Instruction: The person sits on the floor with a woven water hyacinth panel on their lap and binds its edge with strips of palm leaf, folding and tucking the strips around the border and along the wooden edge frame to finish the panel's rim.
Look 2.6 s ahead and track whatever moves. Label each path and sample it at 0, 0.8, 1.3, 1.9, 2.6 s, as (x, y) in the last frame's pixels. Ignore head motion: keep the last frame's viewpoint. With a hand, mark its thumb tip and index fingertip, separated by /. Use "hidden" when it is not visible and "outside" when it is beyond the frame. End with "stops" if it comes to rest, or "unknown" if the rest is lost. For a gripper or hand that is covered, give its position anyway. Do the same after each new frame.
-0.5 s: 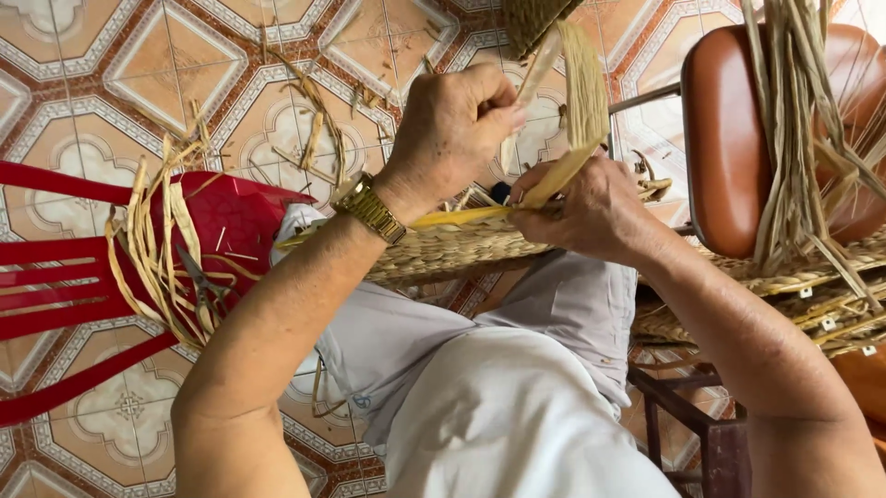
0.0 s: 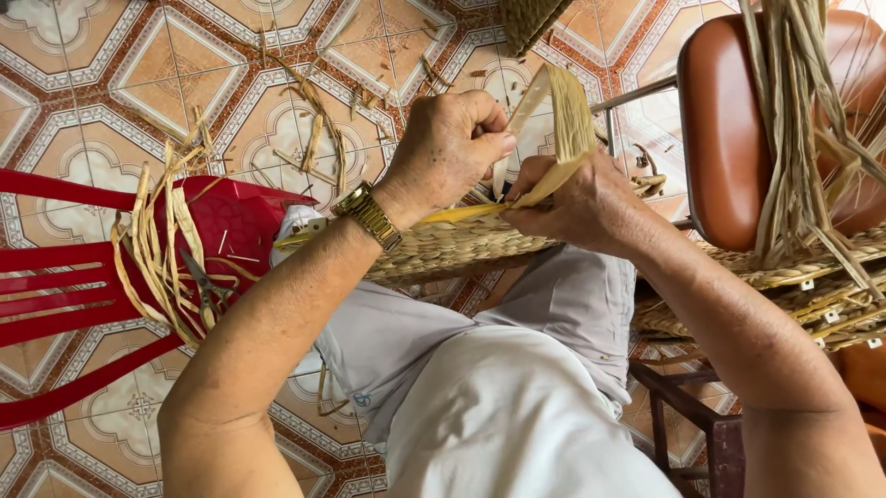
pale palm leaf strip: (568, 100) (559, 104) (567, 107) (491, 324) (465, 337)
left hand: (513, 137)/(503, 134) (503, 190)/(502, 170) (497, 216)/(505, 201) outside/(444, 486) (483, 262)/(475, 277)
right hand: (509, 222)/(518, 202) (528, 213)/(526, 198) (532, 203)/(526, 193) (521, 201)/(538, 184) (519, 219)/(523, 194)

